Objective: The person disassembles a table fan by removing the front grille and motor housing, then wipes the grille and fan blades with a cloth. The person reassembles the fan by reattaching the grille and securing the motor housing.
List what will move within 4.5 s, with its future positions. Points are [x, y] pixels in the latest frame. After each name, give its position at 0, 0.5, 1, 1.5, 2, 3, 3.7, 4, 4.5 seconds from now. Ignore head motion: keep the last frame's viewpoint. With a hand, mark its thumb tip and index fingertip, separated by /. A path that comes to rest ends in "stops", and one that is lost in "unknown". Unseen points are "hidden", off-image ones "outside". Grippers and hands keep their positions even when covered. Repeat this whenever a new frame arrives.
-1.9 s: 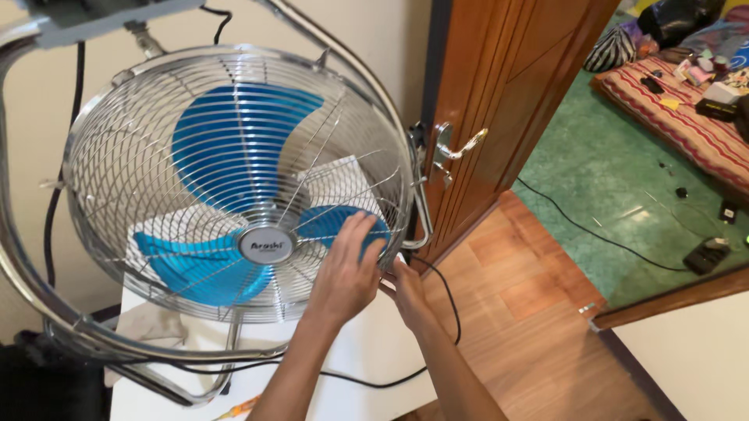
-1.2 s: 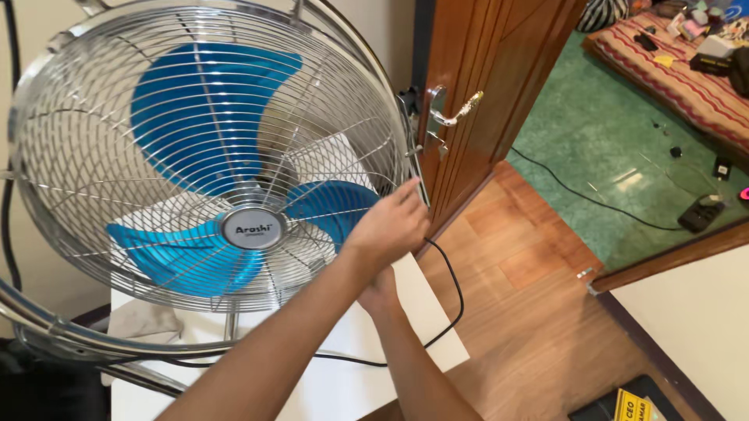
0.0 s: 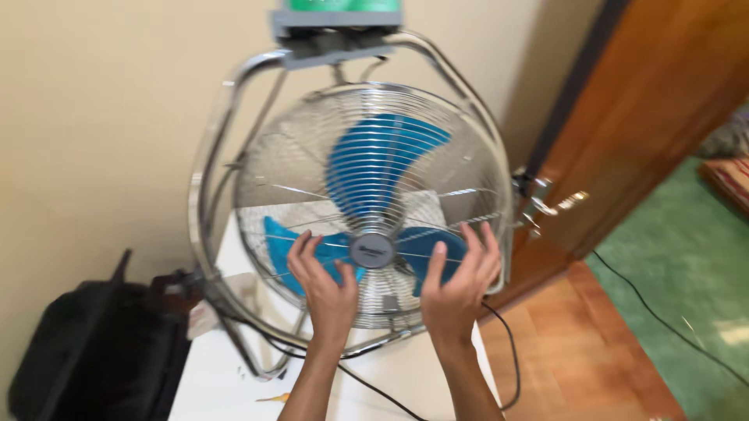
round wire front fan grille: [372, 222] [377, 212] [386, 209] [388, 210] [390, 211] [394, 204] [405, 201] [405, 205] [396, 207]
left hand: [339, 260]/[319, 235] [268, 269]/[258, 274] [281, 268]/[294, 262] [283, 265]/[297, 259] [286, 267]/[297, 255] [289, 263]/[297, 256] [288, 270]/[288, 261] [285, 276]/[301, 261] [281, 298]/[290, 300]
right hand: [437, 247]/[463, 226] [321, 239]/[330, 195] [320, 274]/[319, 243] [284, 287]/[281, 265] [287, 281]/[282, 251] [279, 275]/[286, 264] [261, 267]/[256, 255] [266, 278]/[269, 266] [259, 290]/[266, 270]

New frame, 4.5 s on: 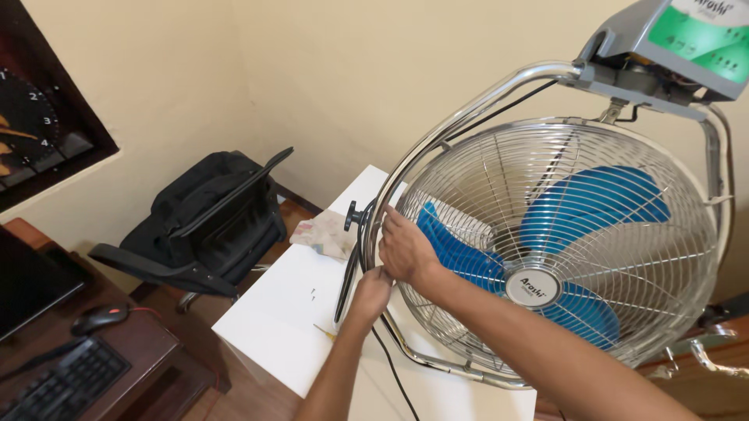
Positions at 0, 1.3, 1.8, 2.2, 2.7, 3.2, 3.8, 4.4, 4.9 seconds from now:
round wire front fan grille: [548, 257] [548, 270] [542, 251] [555, 268] [546, 272] [541, 268] [538, 267] [518, 255] [514, 256]
left hand: [386, 273]/[390, 279] [323, 262]/[332, 269] [385, 248]/[393, 264] [402, 256]/[406, 269] [402, 267]/[405, 272] [376, 259]/[382, 257] [370, 340]/[347, 350] [395, 287]/[415, 301] [392, 278]/[413, 287]
right hand: [387, 255]/[398, 242] [402, 277]/[402, 269] [414, 285]/[400, 299] [456, 325]/[412, 322] [453, 322]/[413, 296] [455, 331]/[411, 302] [458, 374]/[444, 364] [465, 364]/[444, 338] [491, 365]/[468, 342]

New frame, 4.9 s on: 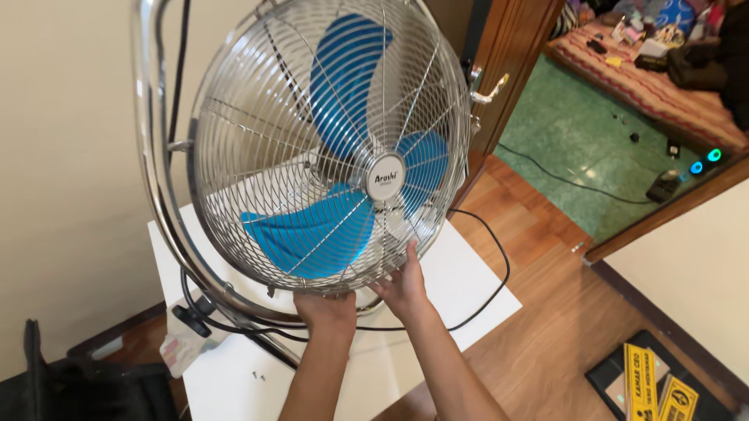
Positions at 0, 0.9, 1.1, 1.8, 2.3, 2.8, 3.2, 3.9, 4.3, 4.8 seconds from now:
round wire front fan grille: [349, 158] [359, 183] [365, 172] [407, 180] [456, 319] outside outside outside outside outside
left hand: [295, 278]/[314, 261] [265, 263]/[249, 285] [272, 253]/[257, 279] [241, 290]/[248, 283] outside/[291, 378] outside outside outside outside outside
right hand: [413, 241]/[385, 244] [460, 105]/[461, 109] [469, 97]/[474, 99] [565, 105]/[537, 117] [614, 199]/[573, 200] [547, 328]/[504, 298] [445, 371]/[414, 341] [321, 373]/[312, 355] [320, 358]/[324, 335] [229, 348]/[236, 342]

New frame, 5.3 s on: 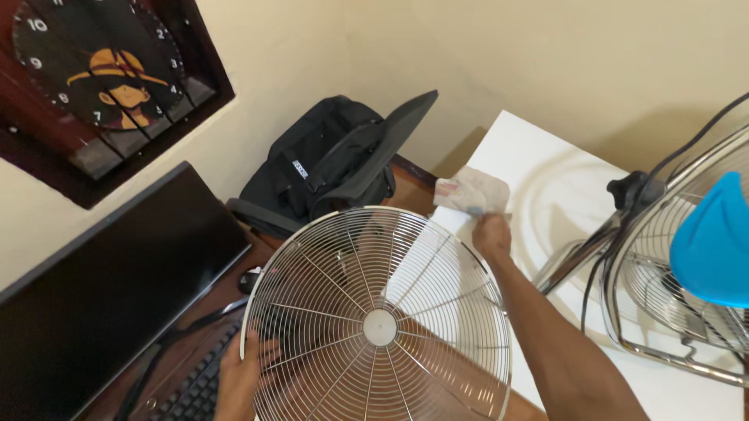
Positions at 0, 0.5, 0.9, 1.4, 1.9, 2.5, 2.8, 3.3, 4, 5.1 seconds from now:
round wire front fan grille: [378, 329] [370, 339] outside outside outside outside outside outside outside outside
off-white cleaning cloth: [473, 193] [424, 259] [442, 379] outside outside outside outside outside outside outside
left hand: [253, 335]/[256, 331] [243, 342]/[249, 341] [230, 413]/[251, 403] outside outside outside outside outside outside outside
right hand: [477, 219]/[478, 213] [451, 253]/[450, 243] [500, 348]/[519, 351] outside outside outside outside outside outside outside

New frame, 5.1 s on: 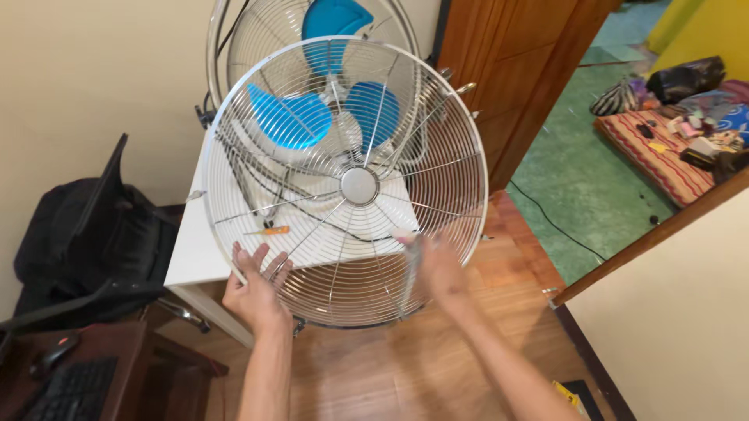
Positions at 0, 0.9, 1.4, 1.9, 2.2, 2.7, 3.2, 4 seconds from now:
round wire front fan grille: [351, 185] [393, 232] [402, 234] [403, 239] [411, 237] [405, 235] [424, 224] [438, 217]
off-white cleaning cloth: [412, 267] [488, 169] [496, 134] [371, 159] [469, 119] [374, 179] [461, 213] [523, 237]
left hand: [244, 253]/[242, 243] [269, 265]/[271, 255] [273, 263]/[276, 255] [280, 265]/[283, 255] [283, 263]/[289, 254] [300, 258]/[298, 244] [363, 263]/[344, 236] [313, 259]/[339, 247]
right hand: [418, 254]/[418, 242] [463, 182]/[486, 169] [499, 139]/[530, 124] [370, 195]/[353, 177] [445, 132]/[468, 117] [398, 131]/[388, 139] [483, 190]/[482, 186] [567, 227]/[553, 217]

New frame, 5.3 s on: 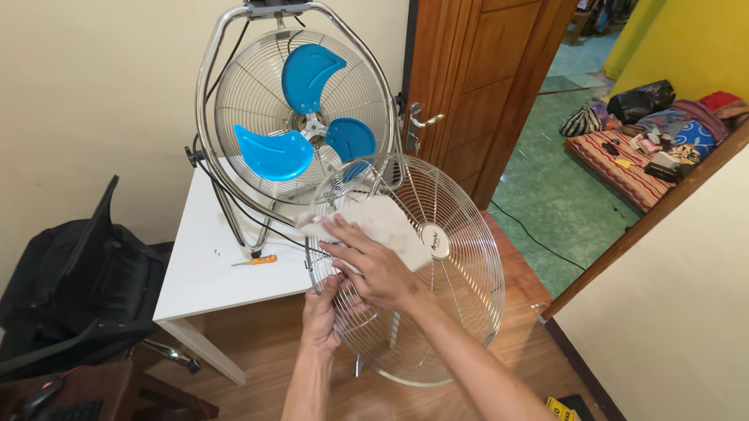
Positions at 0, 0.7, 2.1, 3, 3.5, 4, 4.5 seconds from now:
round wire front fan grille: [412, 263] [415, 293] [376, 229] [273, 225] [265, 249] [317, 207] [327, 171]
off-white cleaning cloth: [374, 232] [417, 189] [380, 250] [386, 296] [350, 239] stops
left hand: [333, 277]/[344, 270] [336, 302]/[351, 304] [293, 250]/[311, 240] [168, 275]/[207, 263] [151, 316]/[193, 303] [178, 216]/[208, 246] [222, 115]/[231, 144]
right hand: [338, 265]/[321, 243] [377, 195]/[371, 187] [342, 300]/[331, 265] [400, 254]/[400, 259] [385, 214]/[376, 227] [414, 202]/[393, 206] [416, 143]/[418, 155]

